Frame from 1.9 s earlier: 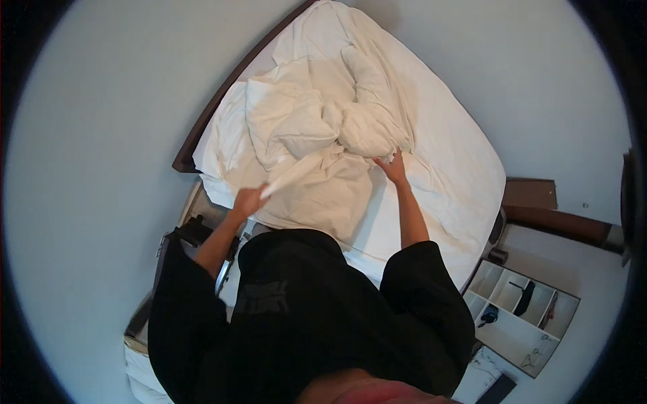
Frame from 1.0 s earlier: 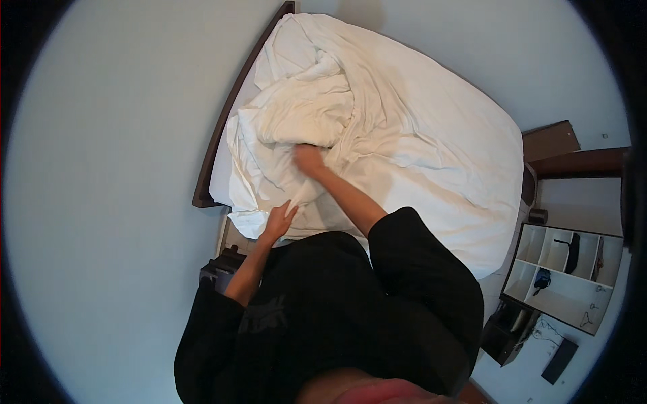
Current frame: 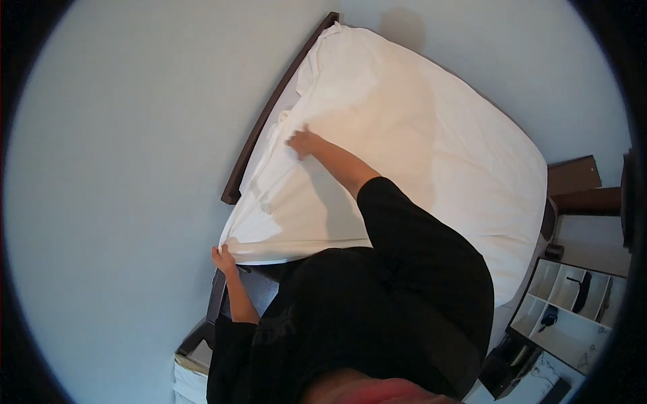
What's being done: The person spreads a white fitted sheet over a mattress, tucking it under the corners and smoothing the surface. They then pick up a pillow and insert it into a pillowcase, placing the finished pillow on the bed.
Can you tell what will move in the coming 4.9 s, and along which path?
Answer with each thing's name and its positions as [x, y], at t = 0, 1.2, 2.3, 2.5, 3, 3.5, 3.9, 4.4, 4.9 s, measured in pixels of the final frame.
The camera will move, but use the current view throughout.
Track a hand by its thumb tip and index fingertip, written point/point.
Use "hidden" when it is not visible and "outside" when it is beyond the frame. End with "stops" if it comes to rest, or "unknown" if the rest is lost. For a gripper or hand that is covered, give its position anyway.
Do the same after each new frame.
white duvet with cover: [384, 151] [414, 168] [407, 163] [407, 159] [406, 160] [406, 159] [405, 159] [402, 156] [380, 172]
left hand: [224, 244]/[224, 250] [283, 203]/[272, 201] [273, 212]/[266, 213] [267, 215]/[263, 214] [269, 215]/[263, 217] [274, 221]/[265, 224] [274, 223]/[265, 227] [264, 222]/[261, 222] [347, 230]/[345, 212]
right hand: [302, 161]/[290, 145] [361, 223]/[361, 214] stops

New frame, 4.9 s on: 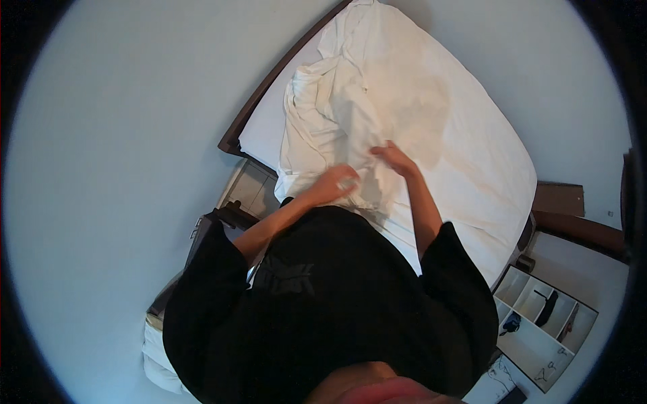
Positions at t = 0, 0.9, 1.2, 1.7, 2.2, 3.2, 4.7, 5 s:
white duvet with cover: [394, 141] [381, 131] [373, 120] [393, 128] [389, 126] [360, 139] [350, 128] [358, 129]
left hand: [353, 193]/[354, 175] [254, 163]/[244, 156] [312, 126]/[305, 95] [338, 98]/[329, 66] [294, 126]/[287, 118] [280, 189]/[269, 177] [225, 182]/[222, 175] [230, 186]/[219, 191]
right hand: [371, 151]/[373, 146] [349, 125]/[353, 108] [337, 118]/[337, 108] [505, 139]/[502, 137] [521, 122]/[519, 124] [333, 58]/[325, 43] [239, 186]/[237, 183] [238, 215]/[234, 216]

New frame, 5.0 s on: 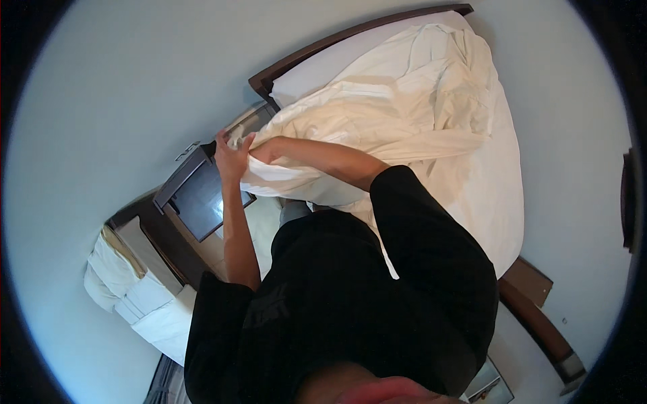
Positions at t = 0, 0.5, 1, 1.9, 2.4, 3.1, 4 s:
white duvet with cover: [409, 136] [417, 145] [415, 151] [427, 168] [426, 168] [428, 165] [420, 153]
left hand: [248, 131]/[231, 131] [236, 116]/[224, 122] [414, 87]/[413, 69] [466, 107]/[478, 107] [475, 80]/[484, 70] [489, 79]/[494, 73] [470, 81]/[476, 70]
right hand: [240, 165]/[235, 163] [386, 140]/[394, 139] [483, 132]/[497, 138] [565, 130]/[569, 132] [564, 128]/[567, 126] [556, 103]/[557, 107] [535, 79]/[526, 82]

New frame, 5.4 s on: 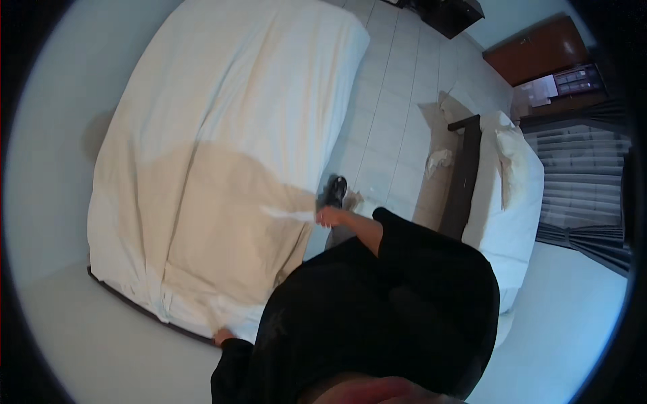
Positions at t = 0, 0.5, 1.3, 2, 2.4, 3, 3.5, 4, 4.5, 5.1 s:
white duvet with cover: [222, 162] [235, 136] [228, 123] [228, 123] [228, 123] [232, 150] [259, 162] [280, 173] [293, 153] [292, 133]
left hand: [216, 305]/[217, 315] [278, 178]/[261, 193] [335, 115]/[333, 118] [441, 144]/[439, 145] [421, 187]/[419, 187] [319, 222]/[321, 216] [327, 238]/[314, 229] [334, 246]/[328, 239] [327, 199]/[324, 194] [306, 206]/[301, 201]
right hand: [314, 219]/[317, 223] [398, 134]/[397, 138] [377, 51]/[378, 51] [379, 49]/[381, 47] [332, 114]/[322, 108] [337, 128]/[334, 128] [338, 127]/[334, 136] [350, 136]/[342, 141] [370, 125]/[370, 132] [346, 85]/[339, 86]

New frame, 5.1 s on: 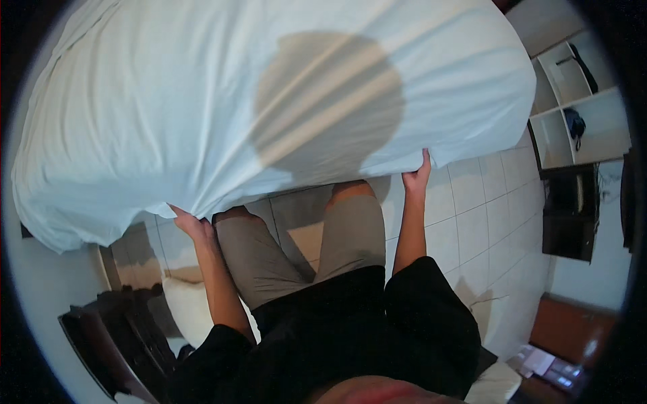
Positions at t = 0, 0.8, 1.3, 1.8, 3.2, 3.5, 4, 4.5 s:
white duvet with cover: [278, 106] [310, 79] [379, 69] [422, 54] [413, 79] [373, 66] [361, 84] [375, 97]
left hand: [167, 202]/[179, 191] [161, 185]/[179, 192] [432, 156]/[434, 131] [470, 120]/[457, 104] [479, 116]/[462, 95] [483, 121]/[470, 101] [357, 146]/[343, 144] [369, 217]/[372, 220]
right hand: [425, 149]/[416, 143] [455, 194]/[448, 197] [491, 130]/[492, 124] [511, 103]/[511, 103] [526, 115]/[520, 110] [490, 136]/[482, 134] [497, 126]/[494, 133] [474, 139]/[472, 142]

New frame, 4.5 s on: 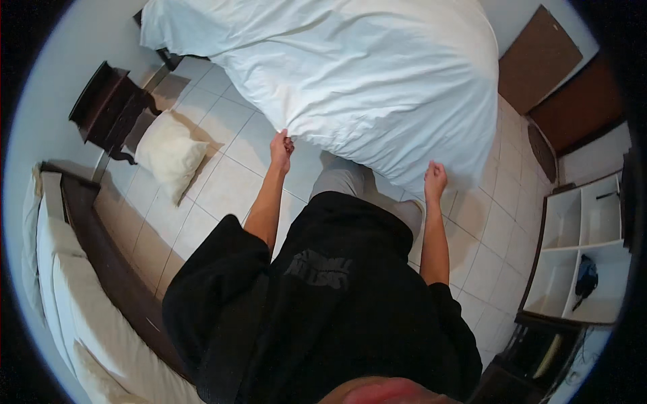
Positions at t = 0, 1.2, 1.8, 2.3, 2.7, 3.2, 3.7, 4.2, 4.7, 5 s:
white duvet with cover: [354, 76] [339, 20] [299, 33] [269, 15] outside outside outside outside outside outside
left hand: [285, 130]/[286, 137] [207, 28]/[210, 32] [207, 46]/[211, 51] [177, 111]/[175, 115] [161, 18]/[153, 15] outside outside [178, 22]/[184, 33] [160, 51]/[166, 55] [164, 54]/[166, 63]
right hand: [431, 162]/[431, 167] outside [352, 1]/[355, 12] [348, 27]/[356, 31] [181, 21]/[190, 22] outside outside outside outside outside

